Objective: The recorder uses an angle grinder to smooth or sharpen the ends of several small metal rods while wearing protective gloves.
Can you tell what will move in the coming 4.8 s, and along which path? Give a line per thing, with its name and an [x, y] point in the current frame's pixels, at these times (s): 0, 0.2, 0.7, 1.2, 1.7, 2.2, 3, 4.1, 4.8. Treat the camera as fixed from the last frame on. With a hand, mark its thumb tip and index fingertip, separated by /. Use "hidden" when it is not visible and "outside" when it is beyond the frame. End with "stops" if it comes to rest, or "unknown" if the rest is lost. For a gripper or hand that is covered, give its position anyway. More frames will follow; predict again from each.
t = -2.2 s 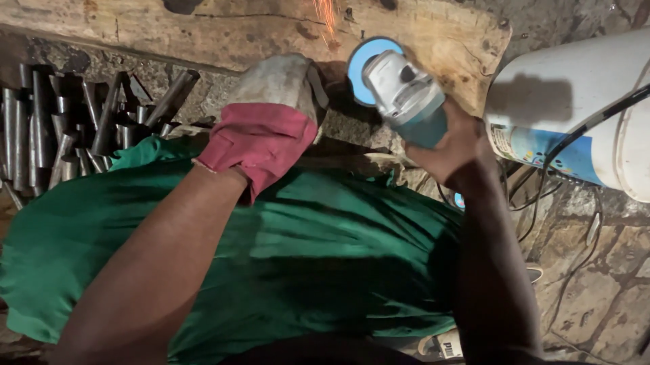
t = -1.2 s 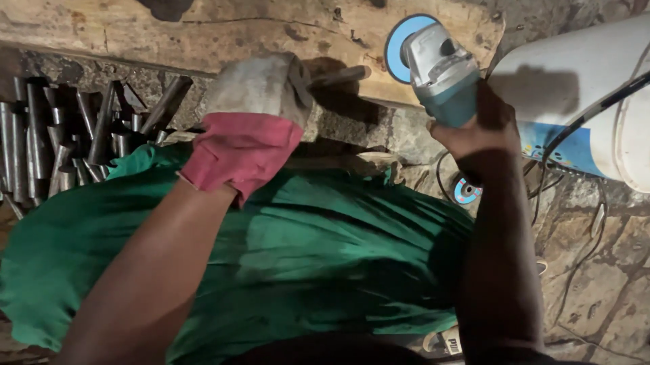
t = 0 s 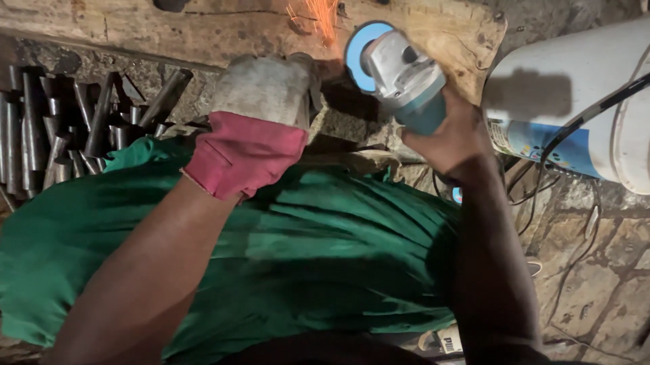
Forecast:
teal and silver angle grinder with blue disc: [408, 84] [432, 72] [431, 74] [408, 85] [434, 74] [432, 77] [450, 73] [442, 72] [436, 73]
left hand: [304, 100]/[301, 80] [295, 87]/[295, 69] [307, 86]/[300, 80] [299, 90]/[292, 82] [309, 77]/[344, 59] [298, 58]/[300, 71] [306, 59]/[311, 68] [309, 71]/[306, 73] [308, 74]/[309, 79]
right hand: [405, 136]/[425, 77] [423, 124]/[462, 81] [423, 131]/[451, 85] [403, 141]/[422, 92] [426, 125]/[467, 79] [422, 133]/[450, 88] [437, 121]/[464, 84] [428, 125]/[457, 89] [423, 127]/[455, 84]

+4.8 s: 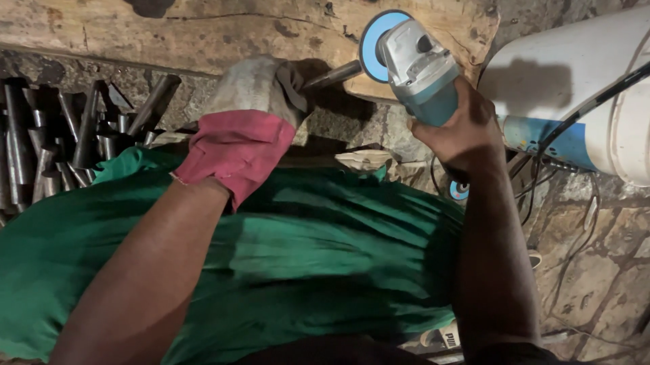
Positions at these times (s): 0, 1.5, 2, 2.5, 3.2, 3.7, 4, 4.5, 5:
teal and silver angle grinder with blue disc: [422, 74] [410, 79] [423, 76] [400, 88] [422, 79] [422, 78] [402, 84] stops
left hand: [292, 79]/[294, 84] [289, 102]/[288, 92] [286, 91]/[288, 84] [291, 96]/[287, 85] [297, 96]/[296, 92] [295, 93]/[298, 89] [298, 94]/[294, 98] [292, 93]/[296, 96] [297, 94]/[295, 90]
right hand: [412, 128]/[442, 84] [402, 131]/[431, 86] [411, 128]/[436, 84] [395, 143]/[413, 95] [415, 126]/[434, 90] [412, 130]/[434, 88] [393, 137]/[421, 92] [389, 138]/[410, 95] [393, 139]/[414, 100]

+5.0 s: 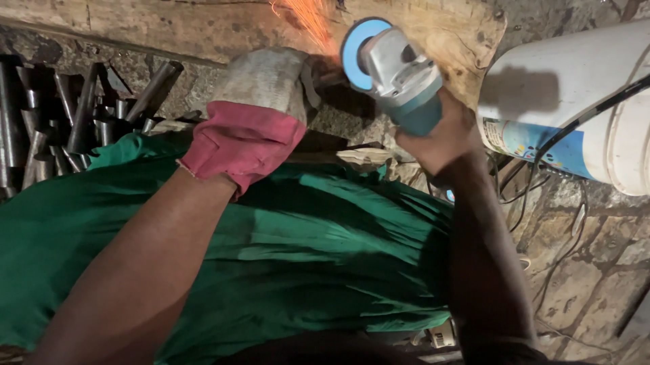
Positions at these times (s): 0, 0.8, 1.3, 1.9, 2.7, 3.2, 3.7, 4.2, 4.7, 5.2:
teal and silver angle grinder with blue disc: [405, 83] [433, 72] [401, 85] [423, 75] [426, 76] [397, 85] [430, 67] [431, 65] [422, 77] [412, 71]
short metal rod: [327, 79] [331, 74] [325, 78] [329, 79] [327, 78] [324, 73] [328, 65] [326, 62] [334, 66] [334, 62]
left hand: [305, 85]/[303, 81] [302, 80]/[303, 70] [295, 87]/[293, 78] [304, 89]/[300, 80] [309, 84]/[316, 71] [314, 82]/[315, 71] [303, 61]/[299, 60] [307, 66]/[331, 45] [300, 72]/[300, 64] [303, 77]/[304, 73]
right hand: [397, 135]/[419, 98] [417, 125]/[445, 86] [398, 137]/[418, 93] [411, 126]/[446, 86] [413, 129]/[438, 89] [396, 135]/[412, 88] [416, 117]/[446, 78] [420, 117]/[444, 77] [413, 130]/[438, 82] [402, 123]/[424, 76]

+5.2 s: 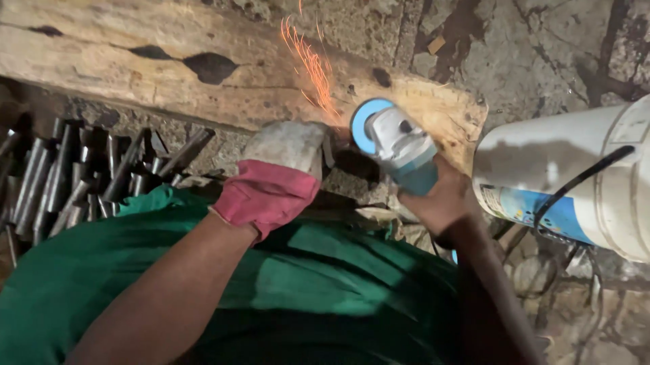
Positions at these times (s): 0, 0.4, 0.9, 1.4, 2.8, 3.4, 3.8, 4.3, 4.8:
teal and silver angle grinder with blue disc: [406, 151] [421, 142] [418, 144] [394, 151] [413, 145] [418, 144] [429, 144] [421, 147] [399, 149]
right hand: [400, 192]/[416, 155] [418, 185]/[434, 155] [411, 186]/[431, 155] [391, 197]/[406, 158] [405, 187]/[430, 146] [409, 184]/[438, 151] [420, 183]/[436, 154] [414, 189]/[435, 156] [395, 193]/[412, 152]

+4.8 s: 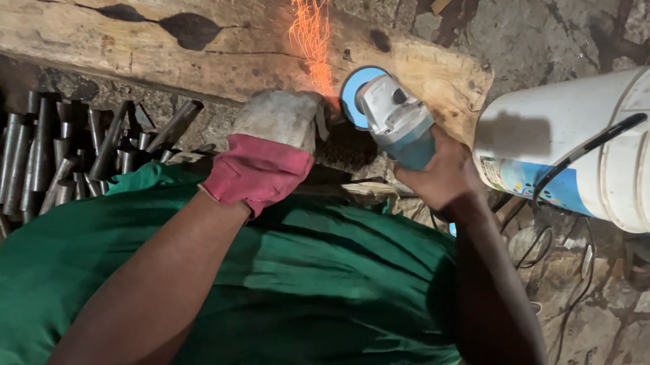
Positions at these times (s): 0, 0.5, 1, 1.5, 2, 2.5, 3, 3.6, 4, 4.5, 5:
teal and silver angle grinder with blue disc: [401, 124] [426, 121] [428, 122] [423, 124] [401, 131] [419, 123] [426, 123] [399, 124] [433, 123] stops
left hand: [312, 130]/[316, 120] [318, 124]/[315, 122] [305, 132]/[307, 125] [314, 129]/[316, 121] [316, 136]/[320, 119] [314, 134]/[317, 125] [314, 132]/[314, 128] [313, 129]/[316, 121] [317, 134]/[324, 126] [306, 130]/[304, 125] [300, 130]/[298, 131]
right hand: [397, 171]/[414, 128] [419, 163]/[441, 133] [420, 166]/[438, 136] [413, 169]/[434, 136] [396, 177]/[412, 135] [416, 170]/[438, 133] [418, 165]/[434, 129] [395, 170]/[414, 128] [427, 166]/[444, 141] stops

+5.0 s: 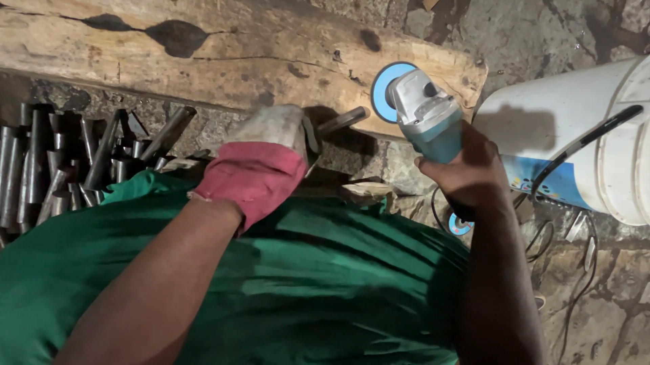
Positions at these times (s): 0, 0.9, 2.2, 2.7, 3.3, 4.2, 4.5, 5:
teal and silver angle grinder with blue disc: [429, 117] [432, 111] [396, 118] [428, 111] [403, 123] [427, 117] [417, 120] [392, 133]
left hand: [290, 130]/[289, 131] [288, 101]/[282, 110] [274, 150]/[272, 147] [297, 163]/[294, 154] [301, 167]/[294, 165] [302, 143]/[307, 119] [305, 137]/[307, 124] [301, 138]/[299, 133]
right hand: [423, 161]/[442, 131] [423, 156]/[442, 127] [393, 166]/[417, 125] [418, 155]/[439, 122] [396, 171]/[422, 130] [417, 162]/[437, 129] [407, 169]/[438, 131] [391, 182]/[411, 139]

